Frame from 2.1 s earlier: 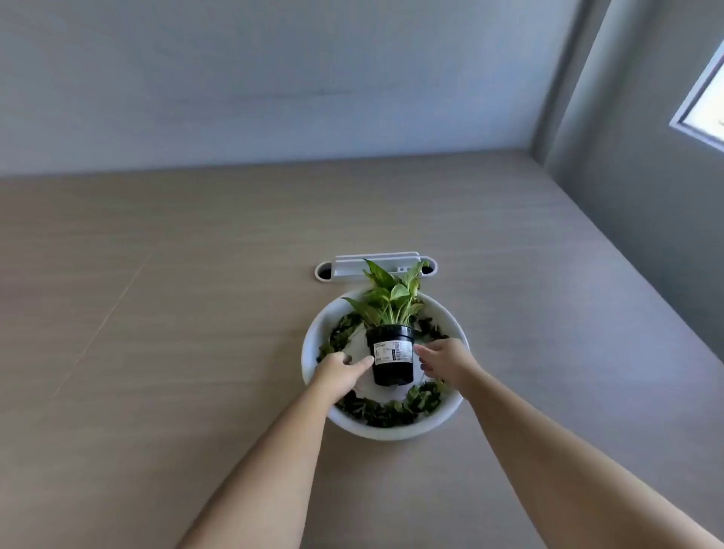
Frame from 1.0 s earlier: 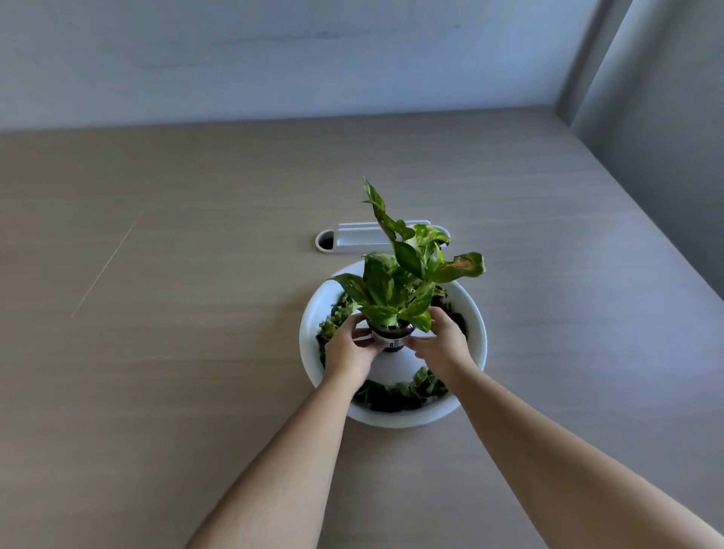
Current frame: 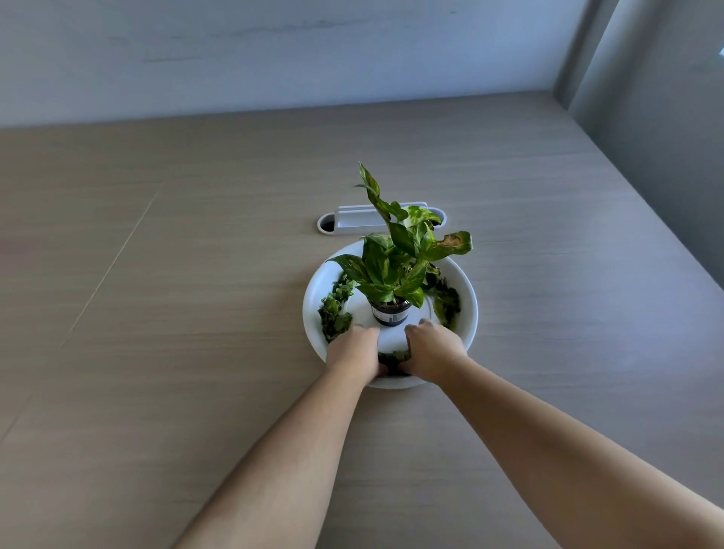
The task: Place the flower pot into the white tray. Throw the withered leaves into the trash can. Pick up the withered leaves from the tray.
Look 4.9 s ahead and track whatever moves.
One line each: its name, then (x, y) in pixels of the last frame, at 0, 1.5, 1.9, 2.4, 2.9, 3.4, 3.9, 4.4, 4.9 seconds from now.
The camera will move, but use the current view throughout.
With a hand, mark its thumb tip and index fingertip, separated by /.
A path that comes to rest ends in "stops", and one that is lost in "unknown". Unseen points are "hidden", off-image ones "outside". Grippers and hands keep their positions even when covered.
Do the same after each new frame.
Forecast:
bunch of withered leaves: (403, 359) outside outside outside hidden hidden hidden hidden hidden
bunch of withered leaves: (382, 364) hidden hidden outside hidden hidden hidden hidden hidden
bunch of withered leaves: hidden hidden hidden hidden hidden (394, 370) (394, 370) (383, 364) (399, 345)
bunch of withered leaves: hidden hidden hidden hidden hidden (369, 366) (369, 366) (364, 361) (363, 347)
left hand: (370, 359)/(373, 348) outside outside outside outside (567, 453)/(549, 437) (363, 368)/(360, 351) (345, 354)/(357, 355) (353, 342)/(360, 344)
right hand: (408, 360)/(413, 345) outside outside outside outside outside/(719, 478) (408, 368)/(402, 358) (393, 364)/(383, 361) (416, 346)/(403, 347)

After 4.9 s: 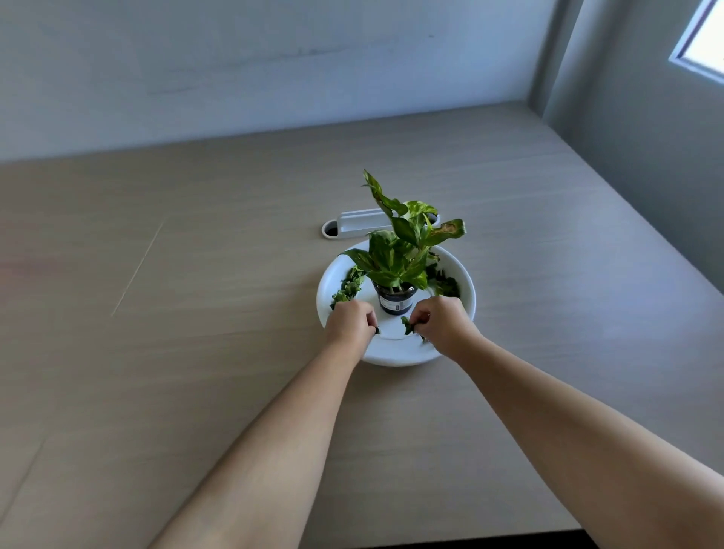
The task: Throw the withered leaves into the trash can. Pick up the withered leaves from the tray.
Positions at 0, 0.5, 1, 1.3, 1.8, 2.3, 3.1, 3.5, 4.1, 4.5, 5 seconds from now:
bunch of withered leaves: (408, 326) outside outside outside hidden hidden hidden hidden hidden hidden hidden
bunch of withered leaves: (376, 329) (718, 416) outside outside hidden hidden hidden hidden hidden hidden hidden
left hand: (366, 326)/(373, 327) (706, 410)/(717, 412) outside outside outside outside (379, 353)/(383, 341) (345, 345)/(350, 339) (353, 347)/(348, 330) (365, 349)/(364, 332) (385, 341)/(378, 333)
right hand: (424, 325)/(412, 327) outside outside outside outside outside (465, 356)/(452, 347) (402, 365)/(400, 352) (409, 357)/(398, 347) (444, 337)/(427, 328) (442, 328)/(417, 324)

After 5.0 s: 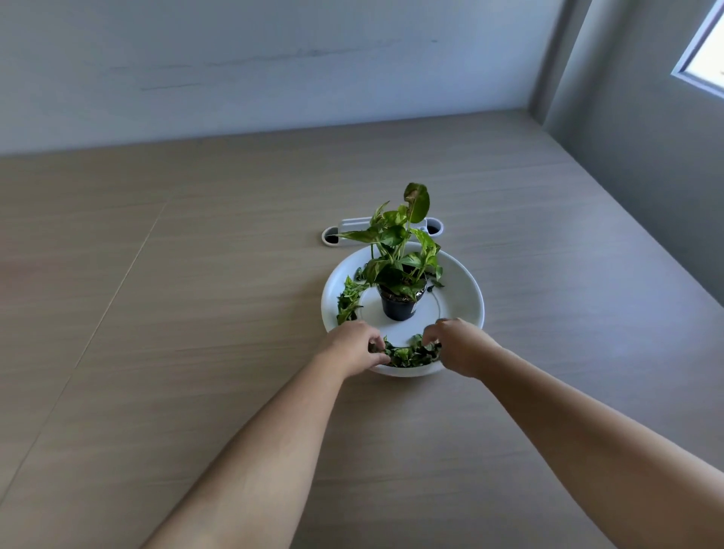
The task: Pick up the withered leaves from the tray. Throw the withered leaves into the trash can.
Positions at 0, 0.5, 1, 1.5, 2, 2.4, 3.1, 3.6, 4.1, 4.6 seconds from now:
bunch of withered leaves: (423, 352) (412, 352) (424, 336) (708, 405) outside outside hidden hidden hidden hidden
bunch of withered leaves: (390, 353) (393, 350) (389, 336) (688, 406) outside hidden hidden hidden hidden hidden
left hand: (391, 358)/(383, 349) (376, 349)/(390, 346) (379, 335)/(385, 335) (598, 369)/(608, 371) outside outside outside (604, 434)/(599, 426) (387, 354)/(384, 344) (397, 348)/(405, 346)
right hand: (450, 346)/(423, 341) (424, 352)/(418, 348) (441, 324)/(423, 329) (694, 391)/(663, 382) outside outside outside outside (456, 347)/(449, 345) (442, 344)/(435, 344)

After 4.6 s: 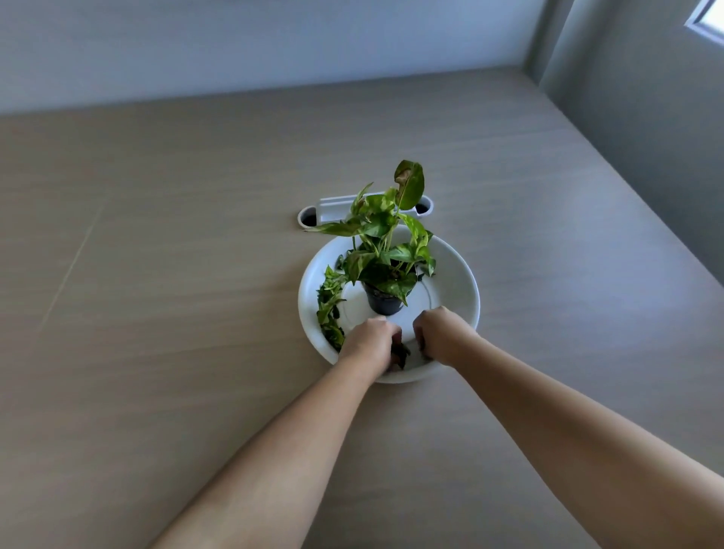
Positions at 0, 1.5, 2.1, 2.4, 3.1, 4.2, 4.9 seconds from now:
round white tray: (389, 304) (389, 304) (389, 304) (389, 304) (389, 304) (389, 304) (404, 307)
bunch of withered leaves: (399, 354) outside outside hidden hidden hidden hidden
bunch of withered leaves: (424, 351) outside outside hidden hidden hidden hidden
left hand: (385, 347)/(393, 343) outside outside outside outside (342, 344)/(340, 338) (374, 388)/(362, 363)
right hand: (433, 341)/(426, 340) outside outside outside outside (412, 349)/(408, 347) (466, 321)/(442, 317)

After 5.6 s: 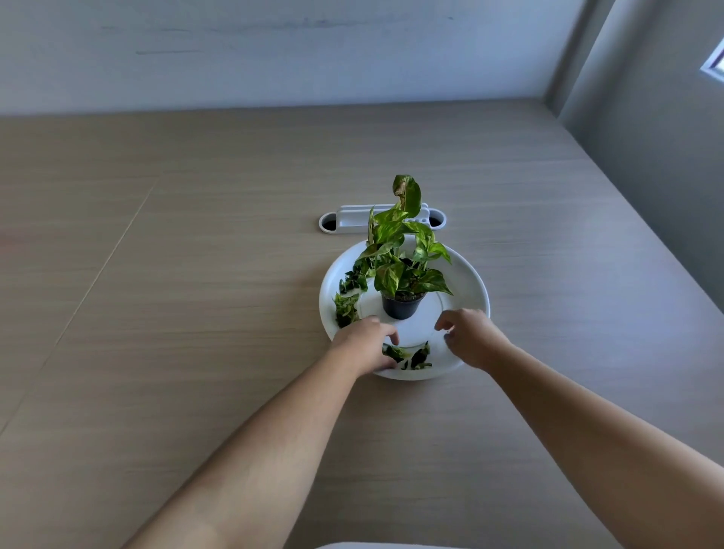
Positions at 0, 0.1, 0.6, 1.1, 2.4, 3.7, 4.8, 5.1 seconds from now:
bunch of withered leaves: (396, 354) (396, 354) (388, 347) (381, 338) (382, 356) hidden hidden hidden
left hand: (398, 362)/(395, 340) (394, 361)/(390, 344) (370, 344)/(375, 342) (361, 336)/(369, 336) (367, 347)/(377, 347) outside outside outside
right hand: (453, 331)/(437, 326) (426, 353)/(424, 341) (419, 352)/(416, 352) (422, 356)/(405, 360) (420, 360)/(411, 361) outside outside outside

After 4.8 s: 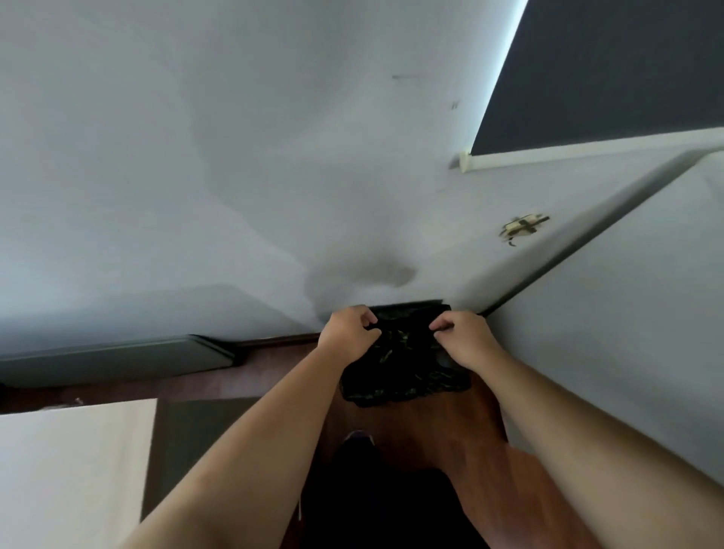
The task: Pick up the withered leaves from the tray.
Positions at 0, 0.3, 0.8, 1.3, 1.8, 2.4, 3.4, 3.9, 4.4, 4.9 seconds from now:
left hand: (378, 330)/(374, 323) (311, 345)/(309, 334) outside unknown
right hand: (437, 334)/(430, 332) (386, 319)/(377, 320) outside outside outside outside outside outside outside outside

